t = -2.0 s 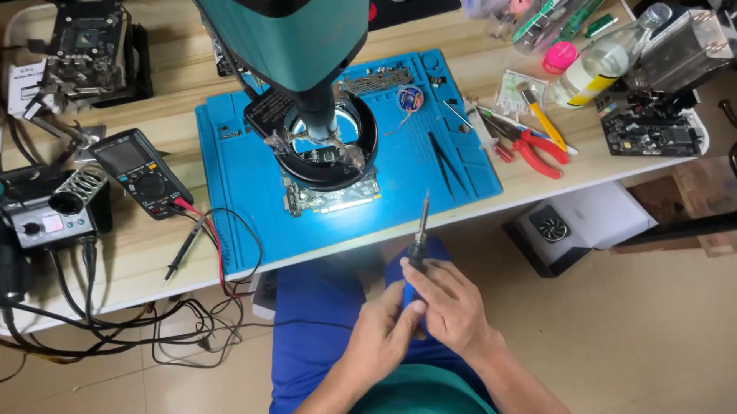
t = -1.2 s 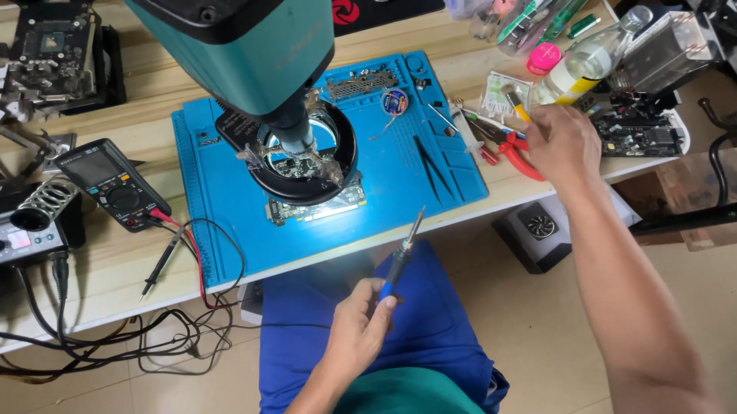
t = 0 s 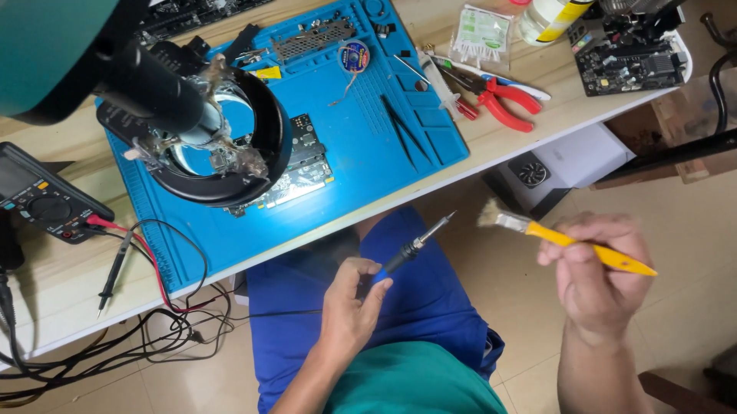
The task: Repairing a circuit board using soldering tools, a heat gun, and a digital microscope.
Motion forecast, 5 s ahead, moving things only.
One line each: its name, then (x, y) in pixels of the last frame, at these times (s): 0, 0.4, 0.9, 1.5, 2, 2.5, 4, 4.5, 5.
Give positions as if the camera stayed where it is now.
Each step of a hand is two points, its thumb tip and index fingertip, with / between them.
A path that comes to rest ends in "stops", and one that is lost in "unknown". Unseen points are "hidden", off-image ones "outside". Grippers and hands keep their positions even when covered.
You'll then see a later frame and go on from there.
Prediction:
blue-handled soldering iron: (404, 255) (408, 256) (408, 255) (407, 263) (406, 265) (378, 282) outside outside outside
yellow-handled brush: (564, 240) (542, 233) (536, 211) (558, 216) (522, 223) (526, 150) (481, 62) (476, 58) (472, 54)
left hand: (387, 281)/(378, 271) (389, 282)/(382, 273) (390, 287)/(389, 283) (375, 284)/(375, 284) (374, 281)/(373, 286) (360, 303)/(354, 298) outside outside outside
right hand: (570, 247)/(573, 237) (550, 238)/(551, 230) (536, 211)/(536, 210) (569, 213)/(565, 214) (530, 224)/(523, 219) (520, 177)/(519, 158) (485, 89)/(500, 74) (481, 93)/(491, 71) (437, 136)/(441, 122)

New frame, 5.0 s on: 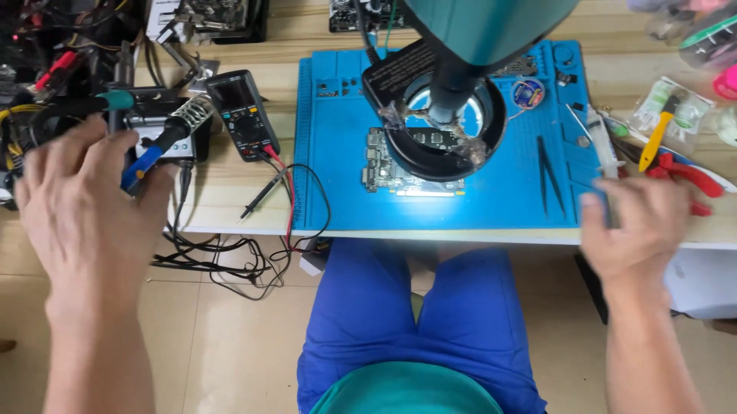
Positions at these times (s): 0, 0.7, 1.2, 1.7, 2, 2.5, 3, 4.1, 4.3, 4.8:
black tweezers: (548, 175) (555, 169) (615, 180) (509, 165) hidden hidden hidden hidden hidden hidden
black digital multimeter: (243, 115) (247, 109) (254, 100) stops
left hand: (166, 168)/(127, 132) (286, 146)/(225, 127) (294, 172)/(244, 140) (404, 198)/(374, 144) (399, 198)/(373, 143) (392, 190)/(379, 153) stops
right hand: (591, 193)/(599, 181) (569, 184)/(568, 179) (587, 192)/(592, 209) (484, 173)/(483, 171) (466, 165)/(474, 184) (451, 159)/(458, 179) (448, 161)/(452, 172) (449, 162)/(454, 180) (447, 163)/(450, 174) (449, 170)/(448, 171)

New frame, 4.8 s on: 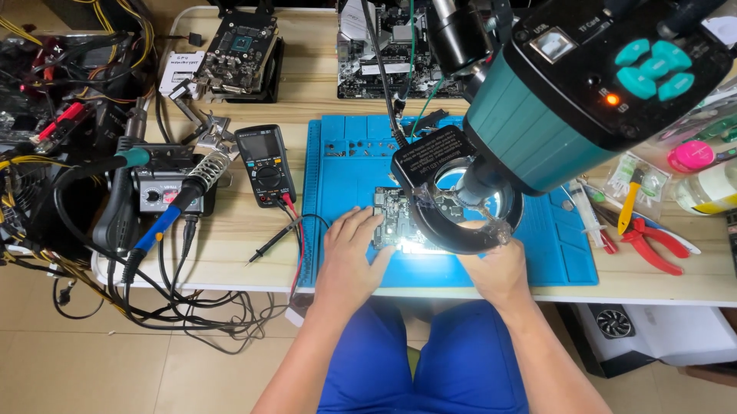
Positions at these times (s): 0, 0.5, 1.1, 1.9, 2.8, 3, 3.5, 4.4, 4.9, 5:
right hand: (451, 235)/(450, 237) (453, 235)/(451, 240) (462, 232)/(460, 255) (459, 232)/(457, 250) (459, 230)/(457, 244) (459, 230)/(457, 242) (460, 231)/(457, 241) (459, 229)/(457, 235) stops

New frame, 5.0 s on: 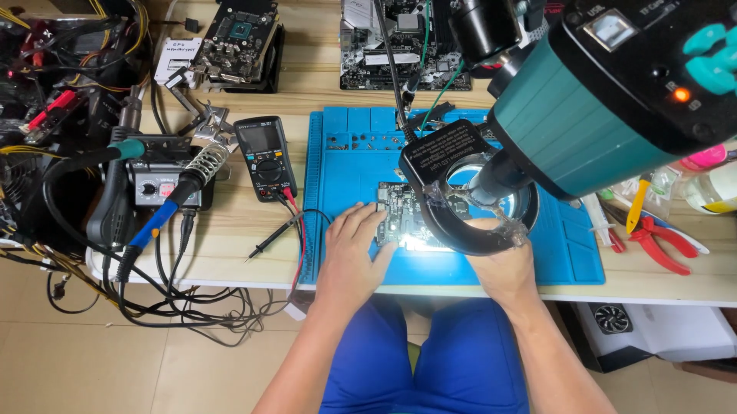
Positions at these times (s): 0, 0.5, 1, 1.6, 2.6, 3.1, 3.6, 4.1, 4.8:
right hand: (465, 225)/(463, 227) (466, 224)/(463, 225) (464, 223)/(462, 221) (466, 223)/(464, 219) (457, 228)/(460, 232) (459, 232)/(456, 233) (458, 231)/(456, 235) (459, 232)/(459, 239) (452, 224)/(460, 244)

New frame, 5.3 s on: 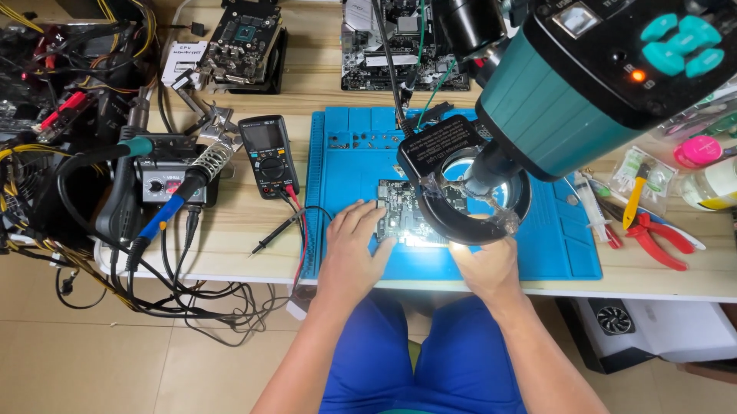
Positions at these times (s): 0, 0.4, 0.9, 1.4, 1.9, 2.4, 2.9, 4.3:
right hand: (448, 220)/(454, 238) (449, 222)/(452, 235) (447, 227)/(454, 240) (453, 227)/(453, 225) (453, 227)/(454, 221) (467, 222)/(464, 219) (456, 227)/(453, 220) (450, 225)/(446, 220)

